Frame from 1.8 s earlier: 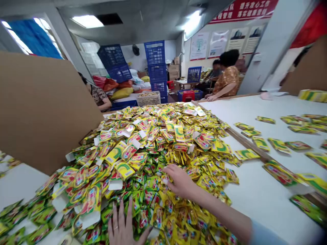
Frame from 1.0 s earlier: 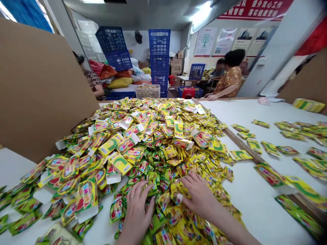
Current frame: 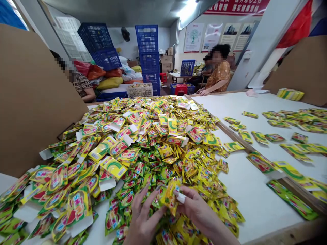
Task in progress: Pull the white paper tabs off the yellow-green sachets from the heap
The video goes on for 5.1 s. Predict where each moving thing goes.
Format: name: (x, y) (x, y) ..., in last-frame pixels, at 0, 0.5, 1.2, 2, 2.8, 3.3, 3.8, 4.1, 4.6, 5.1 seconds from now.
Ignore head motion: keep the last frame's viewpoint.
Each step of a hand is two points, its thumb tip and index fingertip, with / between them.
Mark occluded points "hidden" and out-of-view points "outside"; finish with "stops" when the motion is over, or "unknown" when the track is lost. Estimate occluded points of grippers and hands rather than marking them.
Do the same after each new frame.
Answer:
yellow-green carton with white flap: (113, 167) (113, 167) (113, 167) (122, 167) (157, 207) (162, 216) (174, 232) (266, 158) hidden hidden
bunch of yellow and green sachets: (170, 195) (170, 183) (165, 195) (176, 197) (162, 184) (167, 206) hidden hidden hidden hidden
left hand: (153, 212)/(169, 209) (160, 191)/(157, 191) (164, 200)/(164, 193) (127, 166)/(111, 158) (170, 214)/(171, 200) (176, 236)/(177, 202) outside/(180, 204) (149, 191)/(150, 177) (139, 184)/(144, 179) (136, 186)/(142, 181)
right hand: (178, 193)/(174, 191) (179, 180)/(176, 182) (167, 198)/(166, 183) (173, 200)/(173, 201) (166, 190)/(161, 185) (181, 210)/(169, 213) (189, 231)/(180, 238) (253, 166)/(252, 153) (172, 198)/(166, 197) (168, 179)/(170, 181)

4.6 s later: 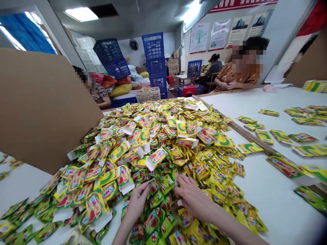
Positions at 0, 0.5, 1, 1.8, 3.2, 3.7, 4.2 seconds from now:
yellow-green carton with white flap: (156, 159) (156, 159) (156, 159) (156, 159) (171, 201) (178, 221) hidden
bunch of yellow and green sachets: hidden (178, 188) (158, 195) (172, 187) (178, 182) (183, 213) hidden
left hand: (151, 184)/(155, 180) (148, 185)/(154, 181) (167, 189)/(169, 178) (167, 188)/(168, 182) (184, 210)/(180, 202) (192, 236)/(190, 203) (181, 200)/(173, 183)
right hand: (183, 199)/(177, 198) (178, 179)/(181, 182) (167, 195)/(166, 193) (172, 193)/(172, 181) (185, 189)/(180, 183) (199, 216)/(185, 213) unknown

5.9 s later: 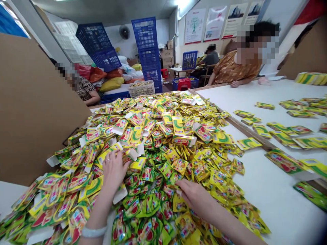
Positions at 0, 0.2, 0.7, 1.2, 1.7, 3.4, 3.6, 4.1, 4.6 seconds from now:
yellow-green carton with white flap: hidden (124, 157) (165, 213) (180, 237) (270, 157) hidden hidden hidden hidden
yellow-green carton with white flap: hidden hidden (110, 201) (110, 201) (110, 201) (110, 201) (108, 192) outside outside
bunch of yellow and green sachets: (175, 186) (182, 183) (169, 188) (183, 227) hidden hidden hidden hidden hidden
bunch of yellow and green sachets: hidden hidden hidden hidden hidden hidden (183, 202) (173, 204) (174, 236)
left hand: (130, 160)/(125, 153) (131, 163)/(127, 158) (184, 220)/(178, 206) outside/(191, 214) (172, 187)/(167, 175) (109, 198)/(128, 183) (115, 191)/(125, 178) (184, 239)/(182, 220) outside/(186, 230)
right hand: (180, 190)/(174, 188) (184, 187)/(181, 184) (177, 192)/(169, 189) (202, 229)/(192, 238) (278, 170)/(267, 160) unknown

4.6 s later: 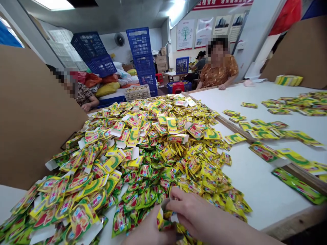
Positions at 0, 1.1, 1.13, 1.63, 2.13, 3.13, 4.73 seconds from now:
yellow-green carton with white flap: (167, 218) (202, 220) (212, 198) hidden hidden hidden hidden
yellow-green carton with white flap: hidden hidden hidden hidden hidden (120, 166) (195, 211)
bunch of yellow and green sachets: hidden hidden hidden hidden (168, 187) (184, 176) hidden
left hand: (179, 236)/(179, 210) outside/(193, 196) (203, 239)/(190, 192) (160, 185)/(162, 175) (160, 186)/(161, 179) (133, 171)/(132, 166) (192, 231)/(178, 188)
right hand: (182, 211)/(169, 214) (225, 211)/(220, 214) (236, 195)/(227, 194) (176, 201)/(171, 196) (172, 180)/(168, 184) (185, 184)/(185, 181) (211, 209)/(203, 209)

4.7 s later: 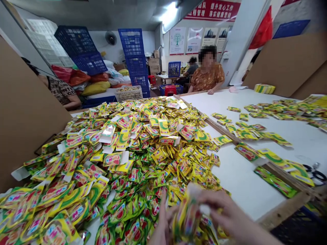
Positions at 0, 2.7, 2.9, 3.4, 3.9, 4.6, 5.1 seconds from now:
yellow-green carton with white flap: (116, 159) (113, 158) (140, 193) (161, 215) (177, 225) hidden hidden
left hand: (184, 238)/(170, 191) (117, 165)/(119, 157) (149, 189)/(151, 182) (172, 228)/(176, 211) outside/(182, 198) (162, 197)/(166, 183) (156, 192)/(161, 189)

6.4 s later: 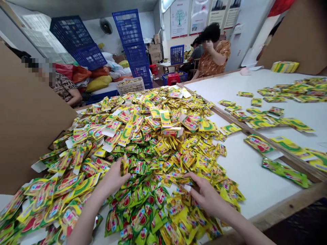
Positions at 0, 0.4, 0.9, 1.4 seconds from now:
yellow-green carton with white flap: (124, 167) (154, 194) (157, 197) (177, 196)
bunch of yellow and green sachets: (183, 181) (172, 170) (164, 188) hidden
left hand: (129, 171)/(125, 161) (167, 201)/(163, 195) (171, 206)/(170, 189) (176, 198)/(180, 181)
right hand: (187, 185)/(182, 178) (172, 176)/(171, 170) (178, 196)/(161, 188) unknown

